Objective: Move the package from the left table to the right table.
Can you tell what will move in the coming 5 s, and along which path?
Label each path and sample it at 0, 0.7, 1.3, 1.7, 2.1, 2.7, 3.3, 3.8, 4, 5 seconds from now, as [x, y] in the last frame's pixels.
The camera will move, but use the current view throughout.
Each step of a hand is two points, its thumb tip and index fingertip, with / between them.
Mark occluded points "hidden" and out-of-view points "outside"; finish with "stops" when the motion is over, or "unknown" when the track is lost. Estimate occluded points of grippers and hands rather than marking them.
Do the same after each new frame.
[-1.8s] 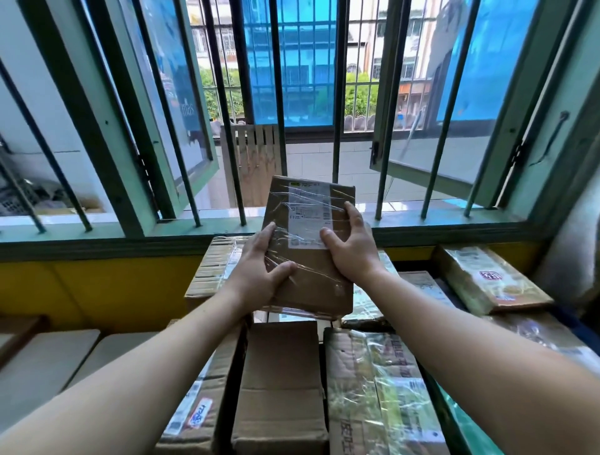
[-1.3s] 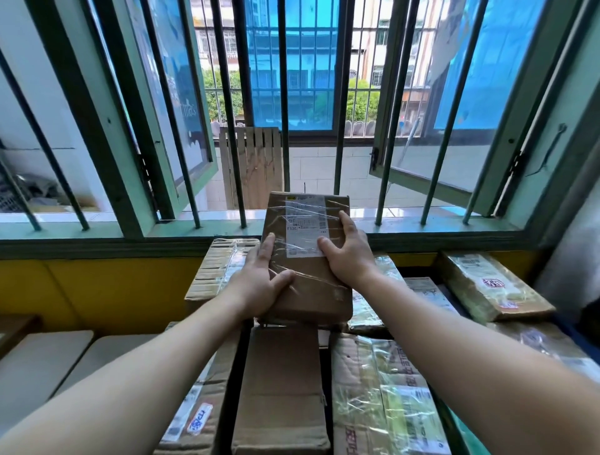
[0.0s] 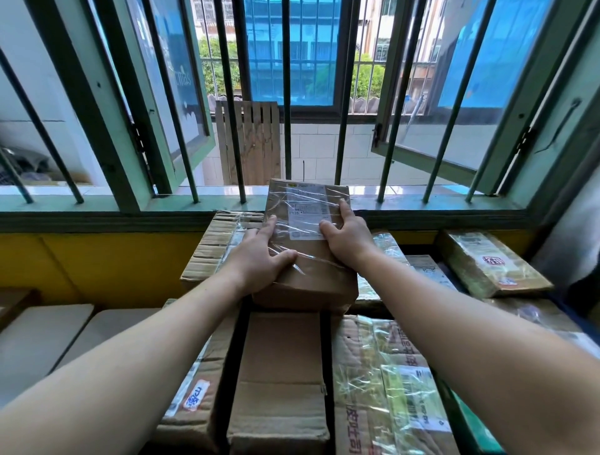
brown box wrapped in clear tape: [307, 242] [308, 248] [310, 253] [310, 254] [305, 263] [307, 259] stops
left hand: [295, 248]/[273, 211] [297, 255]/[273, 221] [299, 264]/[275, 227] [298, 260]/[274, 226] [294, 260]/[273, 235] [292, 259]/[268, 236] [282, 262]/[255, 238] [186, 335]/[173, 289] [114, 383]/[103, 330] outside
right hand: [321, 218]/[342, 198] [318, 221]/[339, 199] [314, 233]/[340, 210] [319, 235]/[340, 213] [317, 240]/[336, 224] [308, 243]/[326, 228] [302, 234]/[322, 216] [234, 282]/[271, 251] [163, 323]/[211, 281] outside

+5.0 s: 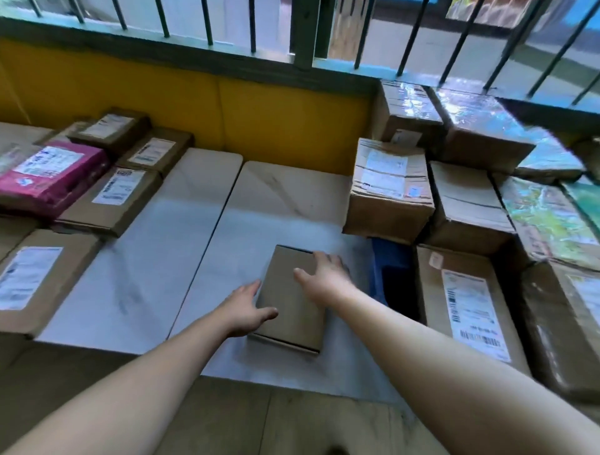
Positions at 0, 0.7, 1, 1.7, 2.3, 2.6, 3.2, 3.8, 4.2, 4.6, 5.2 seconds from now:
plain flat cardboard box: [292, 297] [296, 277] [315, 281] [393, 308] [385, 296] [391, 298] [392, 299] [391, 297] [393, 299] [399, 300] [399, 300]
left hand: [277, 309]/[259, 278] [279, 286]/[260, 251] [294, 294]/[272, 250] [385, 331]/[344, 281] [380, 317]/[344, 273] [391, 326]/[352, 277] [398, 334]/[356, 281] [405, 335]/[366, 282] [408, 338]/[367, 284] [414, 344]/[374, 288] [416, 332]/[378, 278]
right hand: [295, 267]/[315, 249] [300, 268]/[322, 256] [323, 265]/[357, 243] [402, 300]/[425, 271] [396, 299]/[411, 286] [405, 300]/[420, 287] [411, 305]/[424, 282] [419, 309]/[433, 278] [424, 312]/[437, 280] [431, 317]/[442, 283] [431, 308]/[443, 277]

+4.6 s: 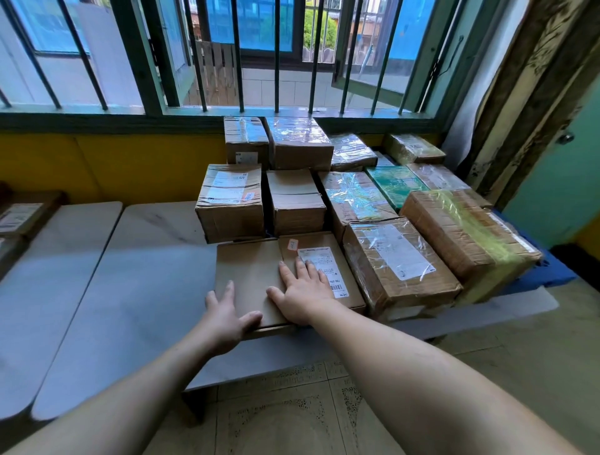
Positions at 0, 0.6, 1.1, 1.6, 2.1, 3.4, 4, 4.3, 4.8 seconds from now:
left hand: [260, 309]/[228, 278] [261, 300]/[230, 269] [257, 287]/[227, 254] [282, 307]/[254, 250] outside/[138, 389] unknown
right hand: [270, 285]/[282, 259] [270, 279]/[284, 254] [272, 267]/[289, 242] [309, 266]/[330, 235] [227, 438]/[268, 342] unknown

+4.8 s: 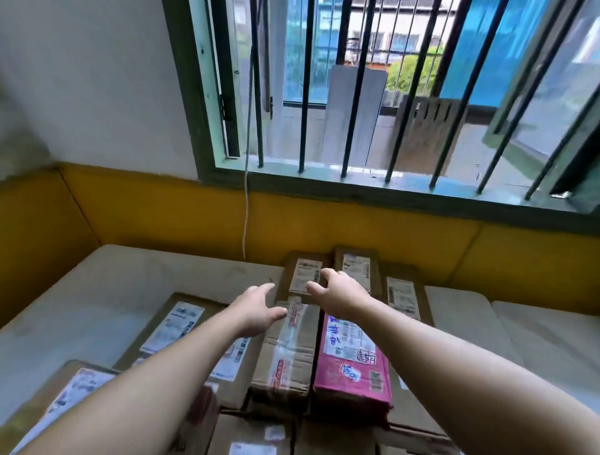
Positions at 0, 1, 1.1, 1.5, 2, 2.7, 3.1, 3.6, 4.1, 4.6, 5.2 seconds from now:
small flat box with red-stamped label: [305, 275] [300, 262] [304, 258] [369, 254] outside hidden hidden outside outside outside outside
left hand: [287, 307]/[272, 280] [293, 271]/[279, 252] [293, 270]/[283, 247] [356, 277]/[340, 228] outside unknown
right hand: [307, 281]/[322, 271] [304, 258]/[322, 255] [309, 251]/[330, 243] [377, 249]/[408, 226] outside unknown

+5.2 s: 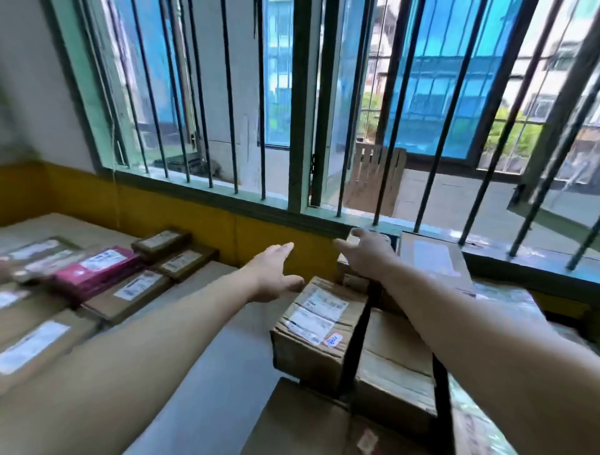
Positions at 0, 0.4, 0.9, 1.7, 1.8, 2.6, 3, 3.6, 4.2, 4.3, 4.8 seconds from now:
small box with blue-marked label: [161, 243] [161, 243] [161, 243] [161, 243] [161, 243] [163, 241] [142, 214] [57, 189] outside hidden hidden
left hand: [304, 277]/[294, 238] [100, 315]/[95, 272] [48, 280]/[43, 252] [95, 237]/[104, 224] [99, 233]/[109, 222] [151, 243]/[157, 233] [128, 223]/[137, 205] [47, 206]/[59, 173] outside outside unknown
right hand: [331, 238]/[350, 229] [131, 265]/[167, 251] [76, 242]/[107, 236] [124, 219]/[150, 219] [129, 220]/[154, 221] [163, 237]/[182, 235] [145, 215]/[169, 207] [74, 187]/[105, 173] unknown

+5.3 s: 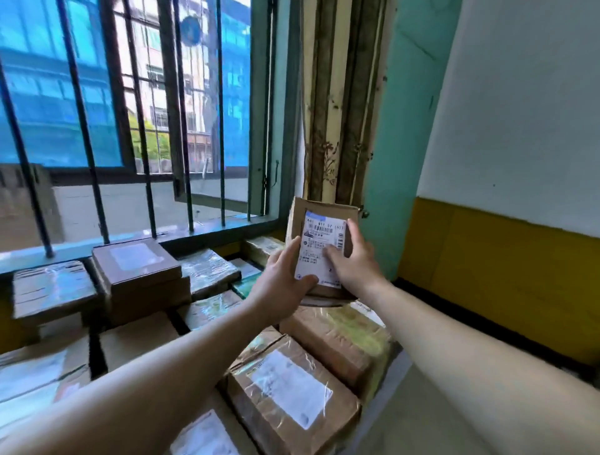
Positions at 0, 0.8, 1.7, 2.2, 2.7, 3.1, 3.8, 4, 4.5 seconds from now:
small flat box with red-stamped label: [136, 262] [136, 262] [136, 262] [136, 262] [136, 262] [149, 259] [205, 254] [200, 257] [212, 251]
small box with blue-marked label: [322, 250] [271, 227] [248, 244] stops
left hand: [319, 278]/[311, 232] [268, 248]/[254, 227] [247, 256]/[231, 250] [228, 242]/[209, 228] [151, 263]/[119, 251] [155, 265]/[140, 271] [208, 278]/[199, 266] [204, 277]/[197, 267] [209, 262]/[186, 242]
right hand: [320, 241]/[344, 218] [270, 224]/[277, 208] [247, 245]/[246, 236] [222, 232]/[224, 225] [158, 246]/[161, 236] [164, 247]/[169, 243] [217, 255]/[218, 249] [210, 261]/[212, 257] [204, 241]/[205, 233]

